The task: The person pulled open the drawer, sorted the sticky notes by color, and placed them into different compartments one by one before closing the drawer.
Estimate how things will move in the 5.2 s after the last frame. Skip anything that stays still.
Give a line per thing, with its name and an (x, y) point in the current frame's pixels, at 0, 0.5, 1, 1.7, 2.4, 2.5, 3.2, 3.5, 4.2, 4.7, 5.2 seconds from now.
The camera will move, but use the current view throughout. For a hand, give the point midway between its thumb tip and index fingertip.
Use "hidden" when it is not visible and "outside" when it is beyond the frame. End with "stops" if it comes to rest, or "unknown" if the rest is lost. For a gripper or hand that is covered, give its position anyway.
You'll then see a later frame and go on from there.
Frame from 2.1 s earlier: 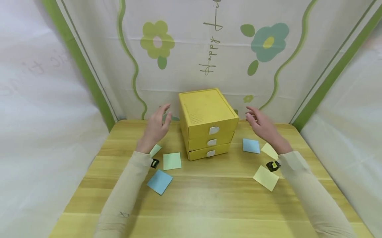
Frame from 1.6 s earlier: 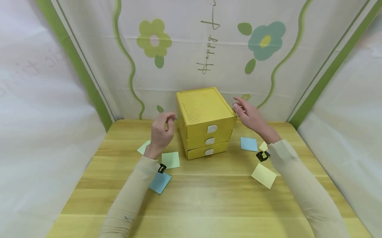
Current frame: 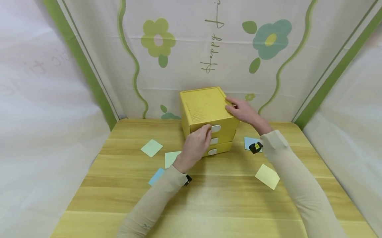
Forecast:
yellow plastic drawer with white handle: (215, 127) (216, 127) (216, 127) (216, 127) (218, 130) (218, 131) (219, 132) (220, 132) (221, 136) stops
left hand: (212, 131) (213, 129) (213, 129) (213, 130) (216, 135) (216, 135) (218, 141) (219, 143) (221, 152) (222, 155) (225, 157)

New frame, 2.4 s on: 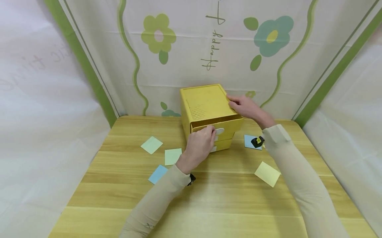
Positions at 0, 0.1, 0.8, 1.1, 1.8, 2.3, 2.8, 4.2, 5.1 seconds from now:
yellow plastic drawer with white handle: (218, 128) (218, 128) (220, 129) (220, 130) (221, 133) stops
left hand: (216, 132) (216, 133) (218, 139) (219, 140) (222, 149) (222, 152) (225, 154) (202, 145) (165, 127)

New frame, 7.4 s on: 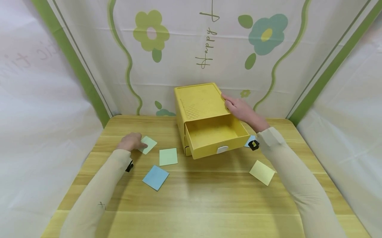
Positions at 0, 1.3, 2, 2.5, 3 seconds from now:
light green sticky note pad: (148, 145) (150, 141) (155, 131) (157, 124) (164, 113)
left hand: (141, 147) (143, 139) (150, 131) (152, 123) (158, 113)

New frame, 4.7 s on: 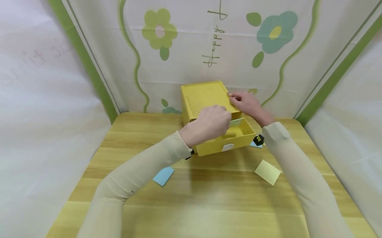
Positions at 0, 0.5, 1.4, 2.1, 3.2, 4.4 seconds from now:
light green sticky note pad: (236, 122) (242, 124) (240, 132) (230, 133) stops
left hand: (223, 124) (231, 127) (234, 134) (233, 122) (203, 112) (178, 145)

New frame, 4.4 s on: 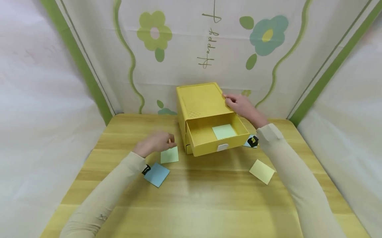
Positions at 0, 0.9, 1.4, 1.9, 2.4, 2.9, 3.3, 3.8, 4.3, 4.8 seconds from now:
light green sticky note pad: (169, 155) (170, 156) (170, 157) (169, 158) (170, 156) (168, 148) (167, 135) (173, 118) (200, 120) (207, 130)
left hand: (174, 146) (170, 154) (169, 155) (168, 155) (168, 152) (168, 143) (165, 129) (168, 112) (199, 112) (207, 123)

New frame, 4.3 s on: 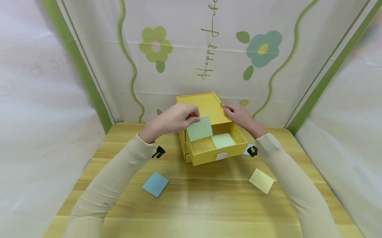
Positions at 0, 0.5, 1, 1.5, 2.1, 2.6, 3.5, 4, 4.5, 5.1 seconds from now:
light green sticky note pad: (199, 129) (205, 139) (204, 144) (204, 145) stops
left hand: (198, 121) (206, 132) (203, 139) (202, 142) (196, 135) (202, 136) (212, 153) (218, 164) (220, 160) (218, 159)

